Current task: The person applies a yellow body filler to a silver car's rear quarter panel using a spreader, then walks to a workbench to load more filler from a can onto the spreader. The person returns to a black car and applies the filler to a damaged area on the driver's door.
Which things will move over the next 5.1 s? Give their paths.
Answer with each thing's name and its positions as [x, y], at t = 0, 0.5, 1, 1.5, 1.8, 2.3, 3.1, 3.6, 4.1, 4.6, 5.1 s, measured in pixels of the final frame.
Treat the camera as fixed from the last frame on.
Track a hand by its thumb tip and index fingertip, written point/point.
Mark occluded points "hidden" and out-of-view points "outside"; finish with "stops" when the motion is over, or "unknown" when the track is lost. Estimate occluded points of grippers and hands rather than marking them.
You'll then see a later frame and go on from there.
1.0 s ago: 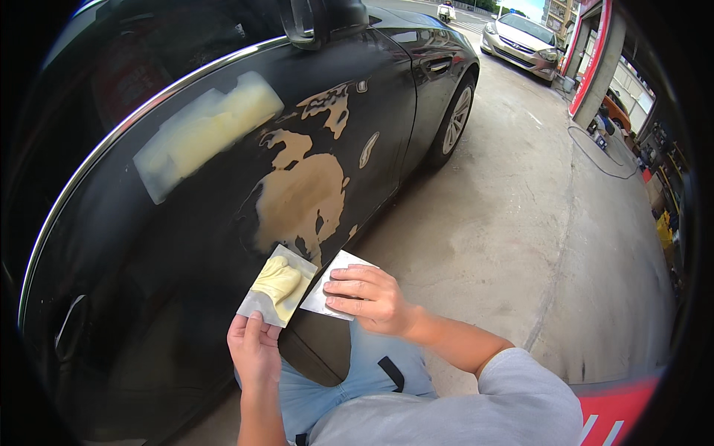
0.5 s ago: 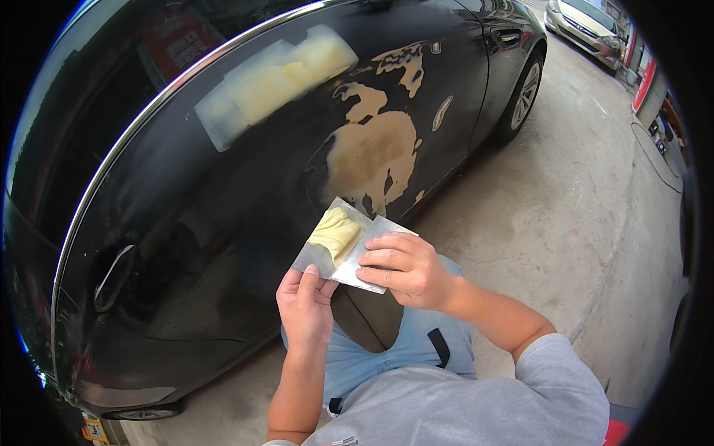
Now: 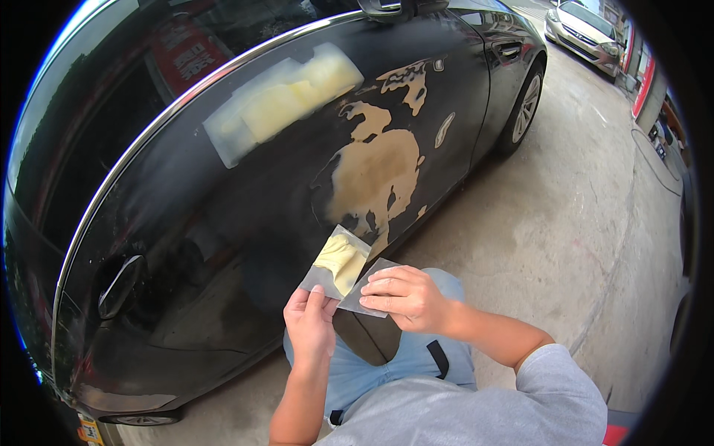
metal scraper plate with yellow filler: [336, 264] [316, 314] [305, 319] [301, 316] [302, 313] [320, 284] [345, 260] [348, 304] [348, 304] [356, 276] [372, 232]
flat metal spreader: [374, 289] [361, 121] [355, 114] [361, 135] [368, 160] [383, 236] [421, 200] [389, 97] [391, 111] [404, 167] [402, 242]
left hand: [314, 285]/[321, 275] [295, 334]/[302, 323] [285, 339]/[290, 329] [282, 335]/[287, 328] [283, 333]/[288, 322] [302, 303]/[308, 290] [327, 289]/[332, 276] [328, 317]/[333, 311] [327, 316]/[332, 310] [337, 292]/[342, 282] [359, 256]/[364, 244]
right hand: [384, 301]/[367, 299] [366, 142]/[347, 131] [361, 133]/[341, 120] [367, 154]/[347, 143] [374, 179]/[355, 168] [394, 253]/[378, 247] [426, 216]/[413, 210] [392, 114]/[378, 103] [397, 128]/[380, 117] [413, 184]/[398, 174] [416, 261]/[401, 256]

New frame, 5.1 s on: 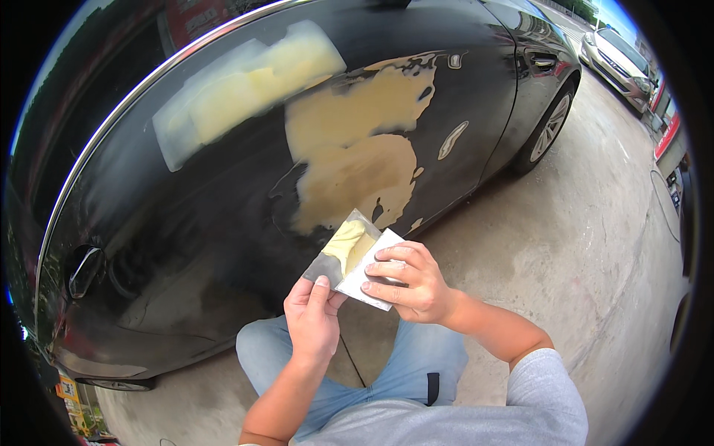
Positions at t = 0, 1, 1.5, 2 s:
metal scraper plate with yellow filler: [343, 251] [306, 310] [312, 308] [306, 311]
flat metal spreader: [375, 270] [411, 83] [421, 142] [450, 71]
left hand: [322, 277]/[331, 263] [282, 324]/[289, 316] [289, 321]/[296, 314] [284, 324]/[290, 316]
right hand: [387, 293]/[369, 287] [414, 104]/[398, 90] [428, 160]/[410, 147] [453, 89]/[439, 71]

